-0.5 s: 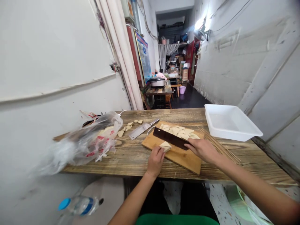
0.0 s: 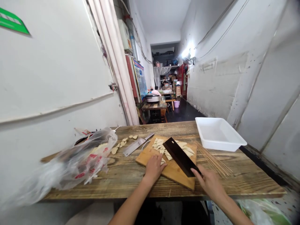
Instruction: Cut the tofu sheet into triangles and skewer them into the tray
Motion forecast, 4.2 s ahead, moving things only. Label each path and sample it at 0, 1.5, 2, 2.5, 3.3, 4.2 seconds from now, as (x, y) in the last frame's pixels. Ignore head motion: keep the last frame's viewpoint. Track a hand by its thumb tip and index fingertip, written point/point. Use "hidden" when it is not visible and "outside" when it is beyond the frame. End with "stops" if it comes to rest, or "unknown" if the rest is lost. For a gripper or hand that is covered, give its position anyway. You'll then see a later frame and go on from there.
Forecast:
black cleaver with wooden handle: (181, 158) (192, 164) (190, 165) (189, 166) (173, 128) (167, 133)
left hand: (165, 164)/(162, 154) (147, 155)/(146, 150) (144, 157)/(145, 153) stops
right hand: (193, 170)/(195, 174) (199, 179)/(199, 178) unknown

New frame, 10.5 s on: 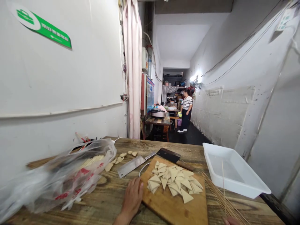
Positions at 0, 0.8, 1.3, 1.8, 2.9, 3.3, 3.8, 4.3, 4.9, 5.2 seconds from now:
bamboo skewer: (223, 200) (224, 202) (221, 203) outside outside outside outside outside outside outside
tofu triangle: hidden hidden (153, 184) (144, 174) (160, 185) (160, 189) (162, 194) (163, 194) (167, 195) (169, 195)
left hand: (142, 184)/(142, 179) (149, 186)/(146, 178) (153, 185)/(153, 178) (146, 177)/(146, 173) (160, 190)/(162, 180) (159, 192)/(157, 187) (160, 193)/(161, 191) (161, 194)/(162, 191) (164, 195)/(164, 192) (166, 195)/(165, 192)

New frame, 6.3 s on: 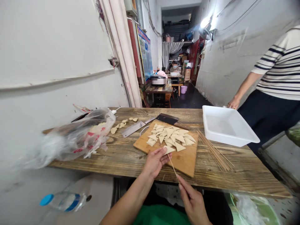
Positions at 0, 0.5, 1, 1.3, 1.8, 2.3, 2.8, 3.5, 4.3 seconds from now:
bamboo skewer: (173, 168) (175, 169) (173, 170) (172, 167) (175, 159) (174, 160) (170, 165) (170, 166) (172, 167)
tofu triangle: (169, 150) (171, 153) (169, 155) (172, 160) (176, 164) (176, 165) (174, 171) (174, 173) (175, 174)
tofu triangle: hidden hidden hidden hidden hidden (154, 137) (161, 146) (162, 148) (163, 147)
left hand: (166, 149)/(167, 149) (169, 151)/(169, 152) (166, 150)/(169, 150) (169, 155)/(171, 155) (163, 146)/(164, 147) (158, 140)/(155, 135) (160, 146)/(160, 146) (161, 146)/(161, 145) (162, 146)/(163, 144)
right hand: (180, 188)/(176, 176) (181, 187)/(176, 175) (179, 186)/(174, 180) (179, 183)/(174, 180) (179, 172)/(174, 169) (179, 174)/(174, 172) (177, 182)/(173, 179) (177, 184)/(173, 179) (179, 185)/(174, 180)

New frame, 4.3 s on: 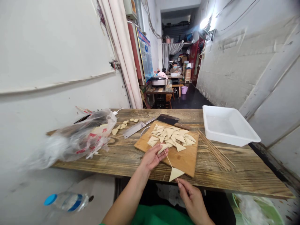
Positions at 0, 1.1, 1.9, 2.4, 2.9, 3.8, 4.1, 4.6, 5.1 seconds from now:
bamboo skewer: (172, 167) (173, 165) (173, 165) (174, 162) (179, 157) (175, 159) (174, 159) (173, 161) (172, 164)
tofu triangle: (175, 174) (176, 172) (176, 172) (177, 167) (181, 165) (178, 167) (177, 168) (176, 170) (176, 172)
tofu triangle: (164, 148) (168, 149) (169, 151) (174, 157) (178, 157) (175, 159) (174, 159) (173, 162) (172, 163)
tofu triangle: hidden hidden hidden (153, 143) (153, 142) (153, 140) (159, 144) (162, 147) (158, 145)
left hand: (162, 146)/(163, 144) (166, 148)/(166, 146) (167, 147)/(168, 148) (174, 152)/(174, 154) (156, 144)/(151, 139) (150, 141)/(150, 140) (158, 145)/(157, 142) (162, 149)/(162, 147) (155, 139)/(163, 141)
right hand: (179, 185)/(174, 180) (179, 184)/(174, 179) (180, 183)/(175, 178) (180, 178)/(176, 173) (184, 175)/(180, 170) (180, 176)/(176, 172) (180, 177)/(176, 173) (179, 180)/(175, 176) (179, 182)/(174, 177)

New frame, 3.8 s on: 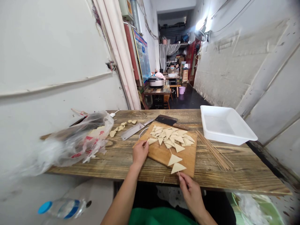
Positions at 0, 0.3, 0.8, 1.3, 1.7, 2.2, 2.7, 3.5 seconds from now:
bamboo skewer: (174, 160) (173, 160) (172, 162) (172, 165) stops
tofu triangle: (178, 168) (177, 169) (176, 171) stops
tofu triangle: (174, 160) (173, 161) (172, 163) stops
tofu triangle: (151, 141) (158, 146) (161, 149) (157, 146) (162, 146) (162, 147) (164, 148) (168, 152)
left hand: (148, 143)/(149, 141) (157, 146)/(156, 144) (161, 151)/(161, 148) (154, 140)/(162, 142) (159, 143)/(164, 143) (161, 145)/(161, 144) (162, 146)/(162, 145) (167, 150)/(167, 149)
right hand: (180, 178)/(176, 173) (179, 179)/(176, 174) (179, 181)/(175, 177) (179, 183)/(174, 178) stops

